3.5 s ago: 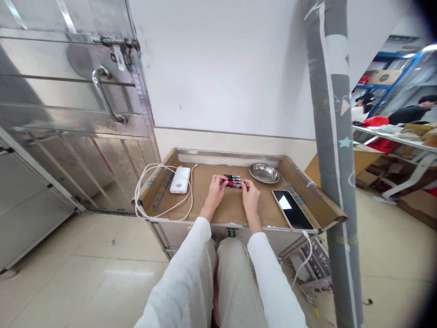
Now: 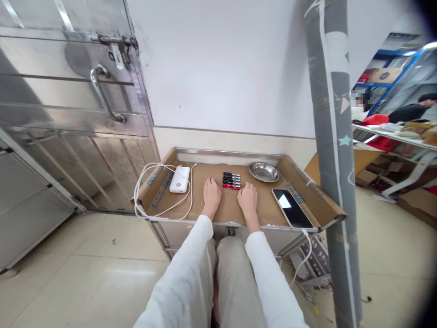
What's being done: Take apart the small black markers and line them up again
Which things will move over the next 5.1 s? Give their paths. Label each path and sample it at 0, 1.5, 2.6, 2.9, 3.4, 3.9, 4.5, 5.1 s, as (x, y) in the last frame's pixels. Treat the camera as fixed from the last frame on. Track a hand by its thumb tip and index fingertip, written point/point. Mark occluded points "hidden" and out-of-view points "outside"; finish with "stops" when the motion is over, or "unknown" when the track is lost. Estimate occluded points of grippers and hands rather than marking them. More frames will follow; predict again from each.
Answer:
left hand: (214, 187)/(216, 183) (216, 187)/(216, 184) (227, 190)/(228, 190) (228, 188)/(228, 187) (227, 186)/(228, 186) stops
right hand: (244, 190)/(245, 185) (243, 190)/(244, 185) (239, 189)/(236, 189) (237, 191)/(235, 190) (237, 189)/(236, 189) (236, 187)/(234, 187) (234, 188)/(230, 186) (238, 185)/(236, 185)

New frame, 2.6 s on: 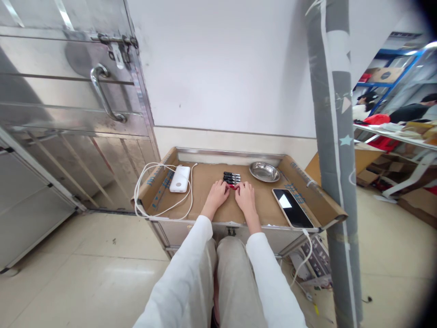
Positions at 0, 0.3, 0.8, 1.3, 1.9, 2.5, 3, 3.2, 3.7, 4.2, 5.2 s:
red marker: (231, 187) (231, 186) (231, 186) (231, 186) (231, 186) (232, 186) (233, 185) (232, 184) (231, 184) (215, 179) (211, 179)
left hand: (228, 190)/(229, 190) (228, 188)/(228, 187) (228, 186)/(228, 186) (229, 186)/(231, 186) (229, 186)/(232, 185) (229, 188)/(231, 185) (229, 189)/(229, 186) (229, 188)/(229, 185) (228, 188)/(230, 185) (215, 182)/(216, 181) (216, 185)/(219, 183)

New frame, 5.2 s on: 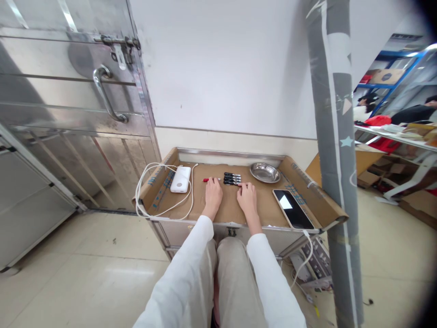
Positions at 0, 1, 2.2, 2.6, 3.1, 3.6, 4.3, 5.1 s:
black marker: (231, 183) (231, 183) (231, 183) (231, 183) (231, 183) (232, 184) (229, 183) (218, 180)
left hand: (217, 186)/(220, 183) (226, 188)/(230, 185) (227, 188)/(228, 188) (229, 189)/(230, 189) (229, 187)/(233, 183) (233, 191)/(234, 185) (223, 186)/(226, 184) (218, 183)/(219, 181)
right hand: (242, 190)/(239, 187) (240, 190)/(239, 188) (236, 190)/(235, 189) (236, 190)/(234, 189) (236, 189)/(234, 188) (238, 188)/(236, 186) (240, 187)/(238, 185) (235, 191)/(235, 176)

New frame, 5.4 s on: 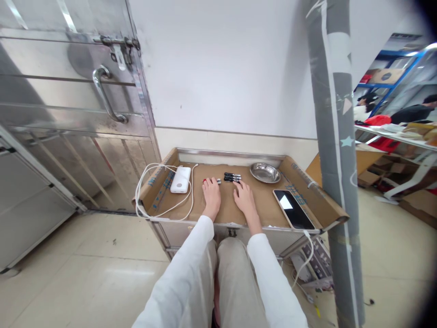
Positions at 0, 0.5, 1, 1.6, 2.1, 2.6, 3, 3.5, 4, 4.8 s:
black marker: (232, 180) (232, 180) (232, 180) (232, 180) (232, 180) (232, 180) (233, 185) (232, 183) (216, 181) (211, 183)
left hand: (214, 184)/(214, 183) (215, 180)/(217, 179) (227, 185)/(230, 185) (228, 185)/(230, 185) (230, 187)/(233, 187) (228, 187)/(232, 177) (234, 189)/(233, 185) (228, 185)/(229, 184) (220, 183)/(220, 180) (225, 184)/(229, 182)

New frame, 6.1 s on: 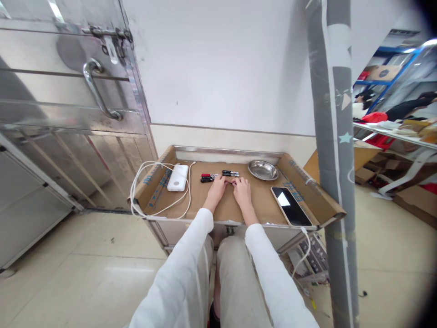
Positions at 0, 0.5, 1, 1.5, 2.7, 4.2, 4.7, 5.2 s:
black marker: (230, 174) (230, 174) (231, 175) (230, 183) (212, 181) stops
left hand: (226, 182)/(229, 183) (227, 183)/(230, 182) (229, 183)/(232, 175) (229, 186)/(227, 184) (210, 185)/(210, 183) (227, 180)/(229, 180) (225, 179)/(225, 179) (225, 179)/(224, 179)
right hand: (235, 184)/(233, 183) (233, 184)/(231, 183) (237, 182)/(234, 182) (239, 180)/(235, 180) (232, 182)/(230, 175) (237, 182)/(232, 178) (237, 182)/(236, 181) (237, 183)/(229, 179)

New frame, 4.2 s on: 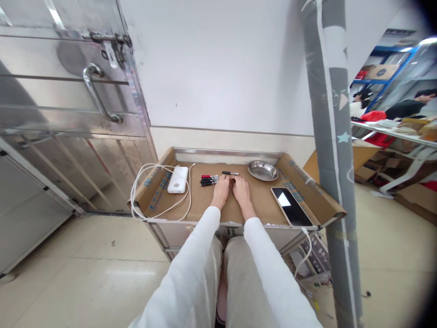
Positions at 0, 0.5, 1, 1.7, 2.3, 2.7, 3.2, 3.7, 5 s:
black marker: (230, 173) (230, 173) (230, 173) (230, 173) (230, 173) (231, 173) (234, 177) (227, 178) (209, 186)
left hand: (228, 181)/(229, 181) (225, 180)/(225, 180) (225, 180)/(224, 180) (227, 181)/(226, 181) (231, 181)/(231, 175) (235, 180)/(236, 173) (234, 188)/(236, 185) (226, 180)/(227, 179) (217, 188)/(212, 181)

